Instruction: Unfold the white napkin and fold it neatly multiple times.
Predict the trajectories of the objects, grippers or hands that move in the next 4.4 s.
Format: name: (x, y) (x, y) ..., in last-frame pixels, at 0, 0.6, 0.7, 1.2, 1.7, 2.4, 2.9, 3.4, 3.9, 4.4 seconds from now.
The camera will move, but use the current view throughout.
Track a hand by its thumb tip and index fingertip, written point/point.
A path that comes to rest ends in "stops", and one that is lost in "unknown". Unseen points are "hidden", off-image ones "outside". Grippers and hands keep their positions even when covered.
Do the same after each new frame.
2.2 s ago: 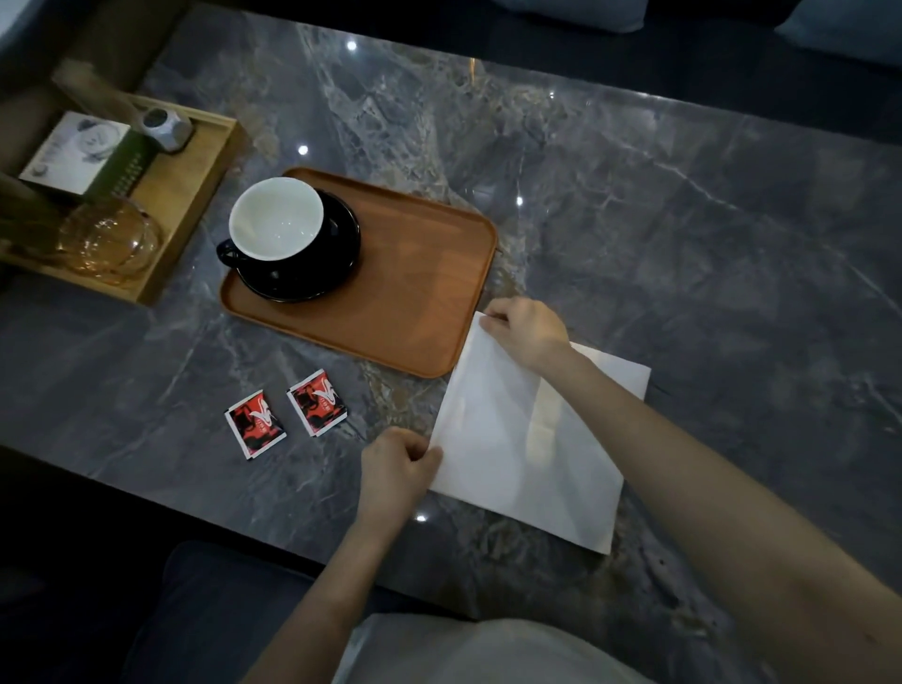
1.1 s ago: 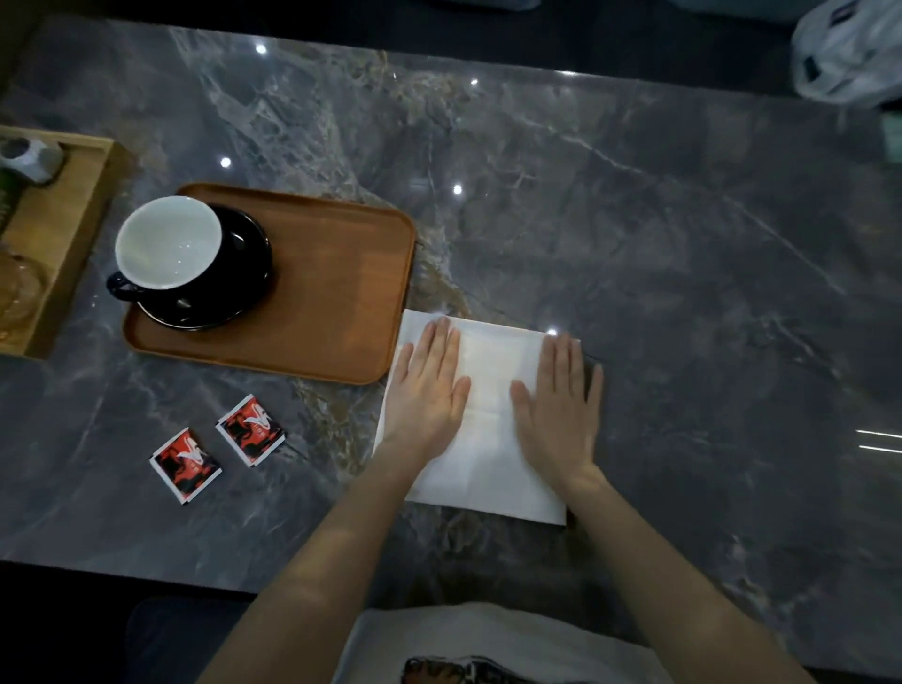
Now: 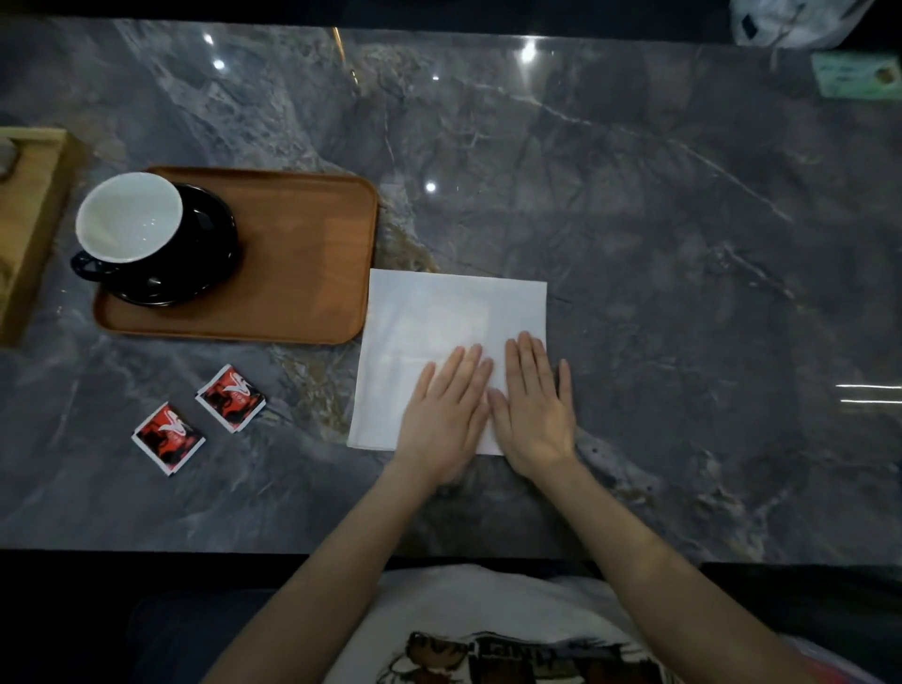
white napkin: (451, 364) (451, 364) (451, 364) (451, 364) (459, 369) (461, 379) (457, 409) stops
left hand: (485, 400)/(484, 354) (411, 401)/(392, 361) (443, 390)/(427, 352) (442, 328)/(430, 291) (423, 295)/(437, 264) (406, 292)/(405, 300) (383, 392)/(393, 390) (363, 448)/(394, 420) (381, 441)/(386, 435) (453, 412)/(459, 375)
right hand: (500, 388)/(516, 334) (496, 389)/(515, 336) (498, 388)/(518, 336) (525, 328)/(521, 308) (522, 308)/(514, 276) (531, 297)/(519, 295) (540, 401)/(525, 380) (543, 445)/(526, 414) (553, 443)/(533, 406) (470, 392)/(473, 353)

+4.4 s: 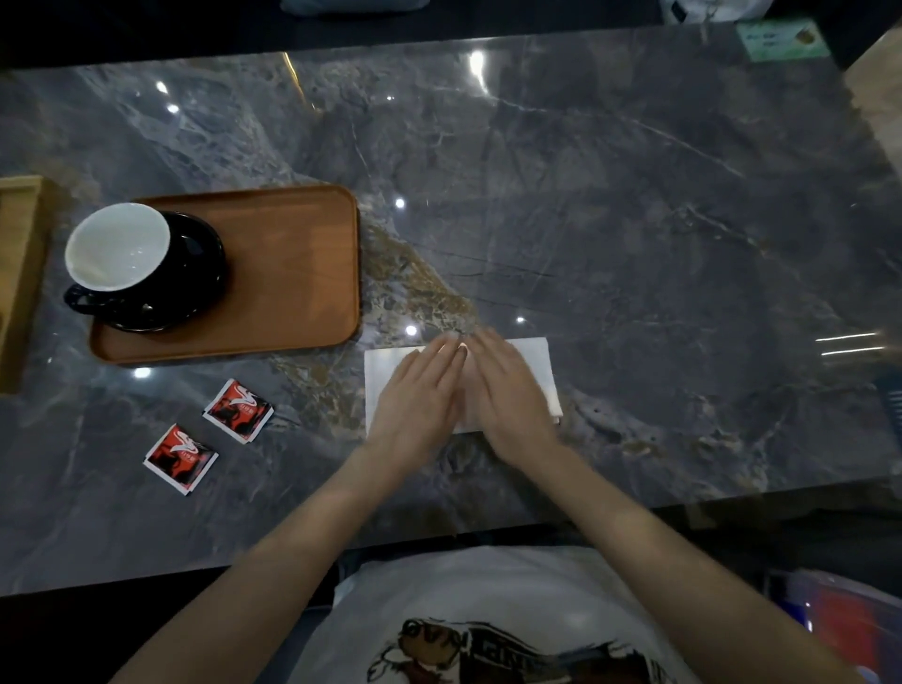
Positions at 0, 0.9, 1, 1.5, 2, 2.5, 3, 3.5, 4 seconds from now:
white napkin: (462, 386) (462, 386) (462, 386) (462, 386) (466, 389) (465, 390) (434, 388) (416, 388) (407, 390)
left hand: (457, 390)/(457, 357) (446, 367)/(422, 327) (475, 372)/(460, 329) (446, 391)/(422, 353) (459, 397)/(445, 362) (524, 428)/(472, 368) (530, 446)/(474, 374) (410, 397)/(385, 387) (366, 400)/(362, 409)
right hand: (471, 367)/(468, 333) (504, 371)/(510, 348) (474, 381)/(473, 347) (505, 389)/(531, 337) (525, 352)/(533, 349) (524, 352)/(527, 351) (482, 335)/(469, 342) (389, 328)/(405, 349) (374, 343)/(390, 354)

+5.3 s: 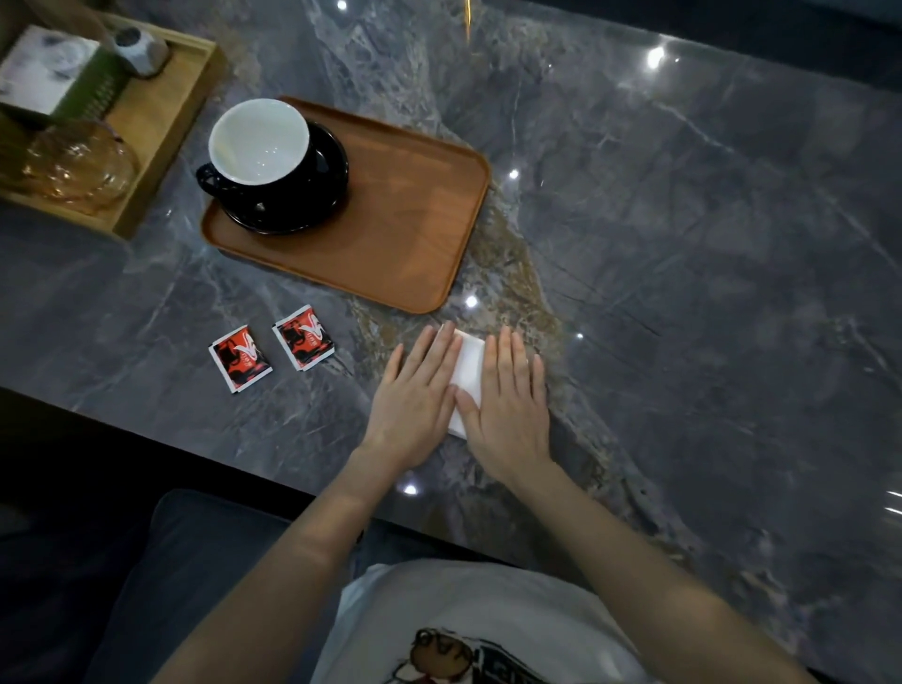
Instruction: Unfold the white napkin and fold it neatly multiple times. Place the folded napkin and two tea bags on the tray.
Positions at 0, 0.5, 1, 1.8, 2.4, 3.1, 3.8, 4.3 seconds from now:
white napkin: (469, 384) (469, 384) (469, 385) (404, 251) (424, 185) (426, 184) (419, 178) (419, 178)
left hand: (451, 387)/(448, 346) (455, 383)/(451, 337) (455, 381)/(449, 328) (378, 216)/(386, 217) (385, 127)/(389, 132) (397, 150)/(397, 145) (300, 162)/(307, 165) (257, 357)/(240, 297)
right hand: (462, 377)/(495, 345) (483, 395)/(528, 356) (490, 377)/(520, 354) (406, 196)/(410, 196) (462, 167)/(470, 168) (450, 174)/(468, 167) (354, 213)/(353, 209) (293, 342)/(333, 306)

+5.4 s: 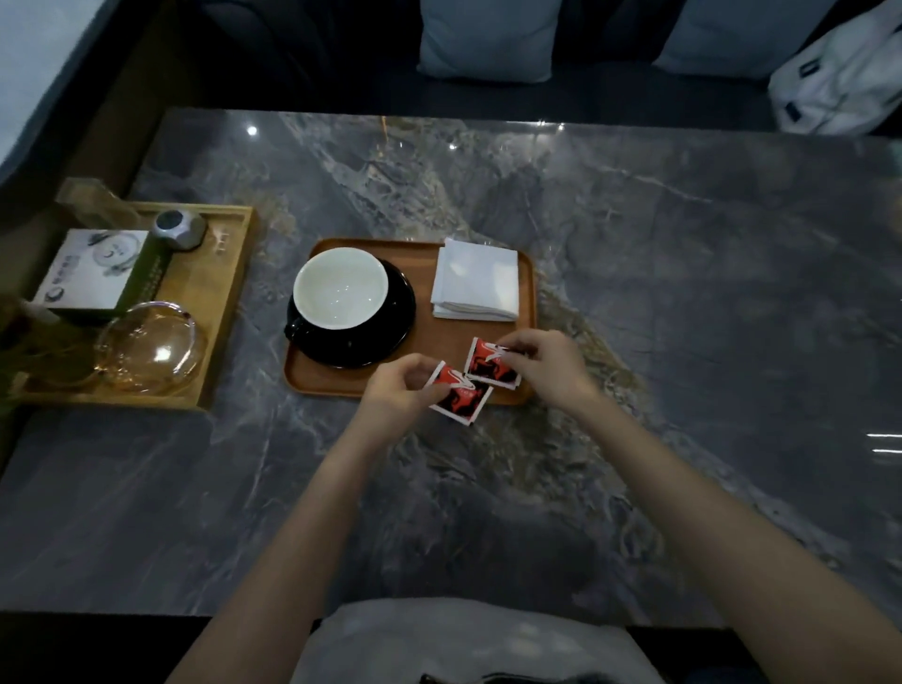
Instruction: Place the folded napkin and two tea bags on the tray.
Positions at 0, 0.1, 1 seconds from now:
red and black tea bag: (458, 394) (463, 382) (486, 381)
red and black tea bag: (493, 364) (493, 371) (506, 378)
left hand: (451, 386)/(450, 375) (456, 377)/(451, 366) (482, 373)/(473, 352)
right hand: (499, 352)/(494, 344) (495, 357)/(487, 350) (507, 380)/(501, 353)

